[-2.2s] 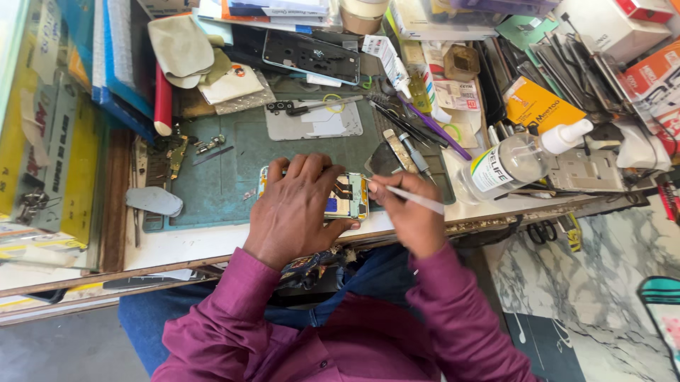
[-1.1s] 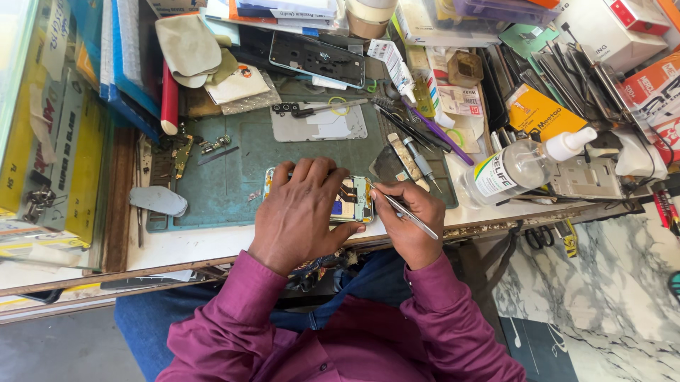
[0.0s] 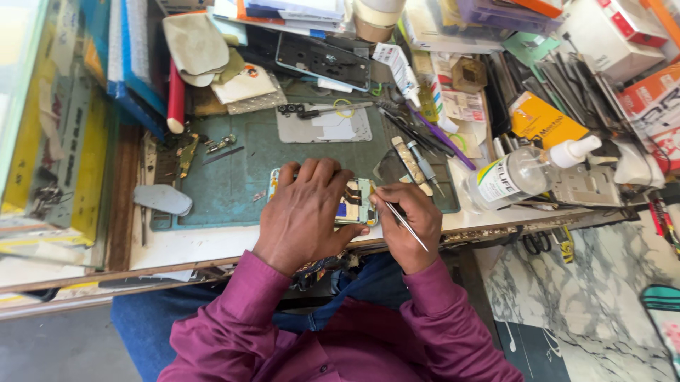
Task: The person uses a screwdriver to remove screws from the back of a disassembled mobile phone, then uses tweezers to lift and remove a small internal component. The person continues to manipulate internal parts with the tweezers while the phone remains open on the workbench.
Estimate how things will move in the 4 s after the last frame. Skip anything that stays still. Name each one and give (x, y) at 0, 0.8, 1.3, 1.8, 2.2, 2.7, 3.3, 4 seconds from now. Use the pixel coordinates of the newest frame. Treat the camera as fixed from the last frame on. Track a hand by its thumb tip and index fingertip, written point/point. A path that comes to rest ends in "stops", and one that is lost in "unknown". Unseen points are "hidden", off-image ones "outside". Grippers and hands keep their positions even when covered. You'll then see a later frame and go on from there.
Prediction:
metal tweezers: (404, 223) (413, 218) (410, 152) (382, 161) (358, 170) (359, 156) stops
grey precision screwdriver: (422, 163) (422, 163) hidden hidden hidden (420, 154) (378, 148) (382, 171)
left hand: (366, 233)/(346, 178) (363, 231)/(348, 172) (366, 232)/(349, 171) (368, 216)/(341, 171) (311, 222)/(277, 157) (300, 224)/(282, 155) (305, 230)/(279, 155) (306, 224)/(301, 156)
right hand: (376, 198)/(382, 191) (379, 196)/(384, 189) (372, 138)/(377, 138) (383, 140)/(384, 144) (368, 166)/(381, 157) (423, 166)/(426, 148) (368, 166)/(370, 144) (381, 176)/(390, 149)

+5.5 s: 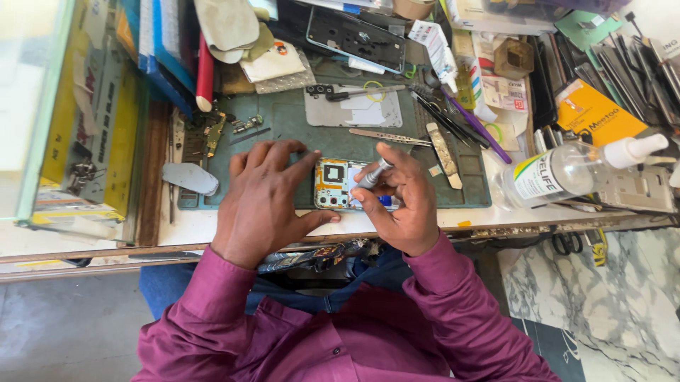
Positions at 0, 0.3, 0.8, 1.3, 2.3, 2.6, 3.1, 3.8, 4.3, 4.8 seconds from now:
right hand: (358, 194)/(384, 145) (355, 197)/(384, 163) (360, 190)/(365, 149) (363, 188)/(362, 153) (352, 191)/(366, 143) (351, 198)/(369, 145) (358, 193)/(356, 137) (364, 195)/(365, 149) (357, 199)/(356, 147) (366, 194)/(374, 139)

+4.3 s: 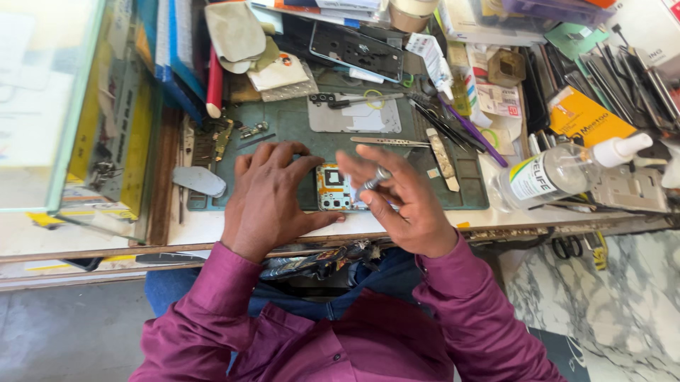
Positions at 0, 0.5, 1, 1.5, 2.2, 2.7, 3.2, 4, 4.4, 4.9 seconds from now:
grey precision screwdriver: (373, 183) (373, 178) (429, 131) (422, 88) (363, 154) (362, 164) (364, 157) (367, 158) (365, 157) (365, 162)
right hand: (360, 196)/(358, 148) (368, 194)/(374, 141) (406, 141)/(437, 97) (410, 83)/(419, 82) (346, 171)/(360, 121) (352, 175)/(353, 139) (356, 173)/(359, 123) (357, 173)/(350, 122) (355, 172)/(359, 124) (378, 173)/(356, 121)

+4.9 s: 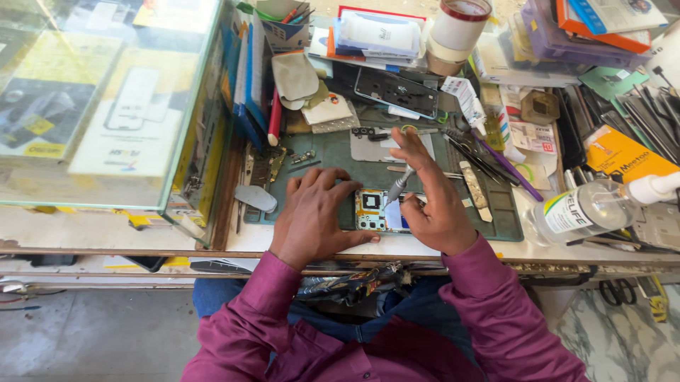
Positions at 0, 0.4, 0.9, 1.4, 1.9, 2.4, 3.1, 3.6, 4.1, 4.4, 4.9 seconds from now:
left hand: (376, 243)/(357, 187) (376, 243)/(356, 186) (374, 243)/(356, 185) (375, 243)/(355, 187) (353, 221)/(357, 210) (356, 220)/(352, 222) (370, 282)/(344, 267) (373, 240)/(355, 179) (372, 241)/(354, 185) stops
right hand: (410, 196)/(392, 149) (400, 191)/(403, 141) (398, 191)/(397, 152) (393, 194)/(397, 150) (411, 195)/(403, 148) (410, 197)/(406, 147) (395, 197)/(401, 150) (398, 196)/(400, 150) (397, 192)/(396, 161) (396, 190)/(400, 153) (395, 191)/(396, 154)

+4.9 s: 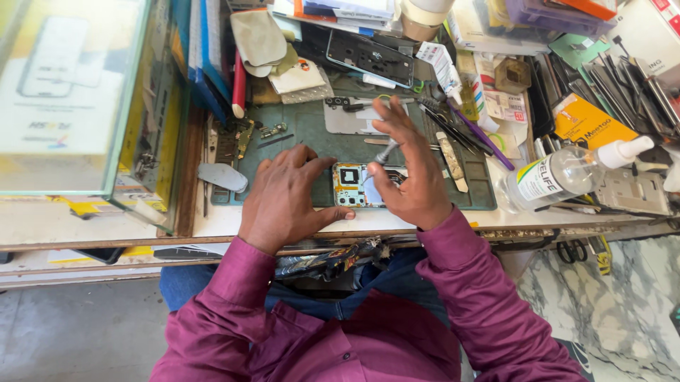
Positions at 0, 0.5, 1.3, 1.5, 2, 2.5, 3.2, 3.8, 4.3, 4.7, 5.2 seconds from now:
grey precision screwdriver: (382, 156) (382, 156) (386, 155) (391, 154) (435, 95) (430, 96) (379, 140) stops
right hand: (374, 164)/(375, 123) (381, 166)/(375, 125) (379, 173)/(386, 117) (386, 168)/(397, 112) (423, 97)/(435, 92) (420, 91)/(429, 86) (361, 153)/(376, 110) (359, 149)/(371, 110) (382, 143)/(374, 100) (394, 148)/(373, 100) (394, 147)/(372, 102)

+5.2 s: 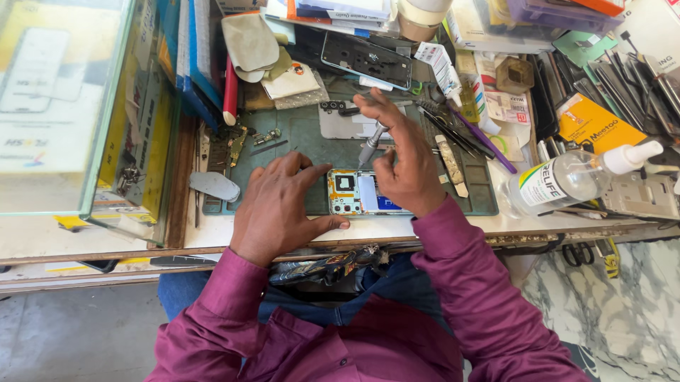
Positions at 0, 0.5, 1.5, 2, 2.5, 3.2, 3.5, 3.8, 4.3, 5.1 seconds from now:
right hand: (389, 152)/(365, 108) (380, 147)/(372, 107) (380, 158)/(364, 112) (388, 149)/(368, 113) (373, 145)/(372, 109) (392, 151)/(371, 112) (386, 155)/(367, 119) (385, 161)/(370, 119) (392, 151)/(369, 112) (362, 154)/(368, 107)

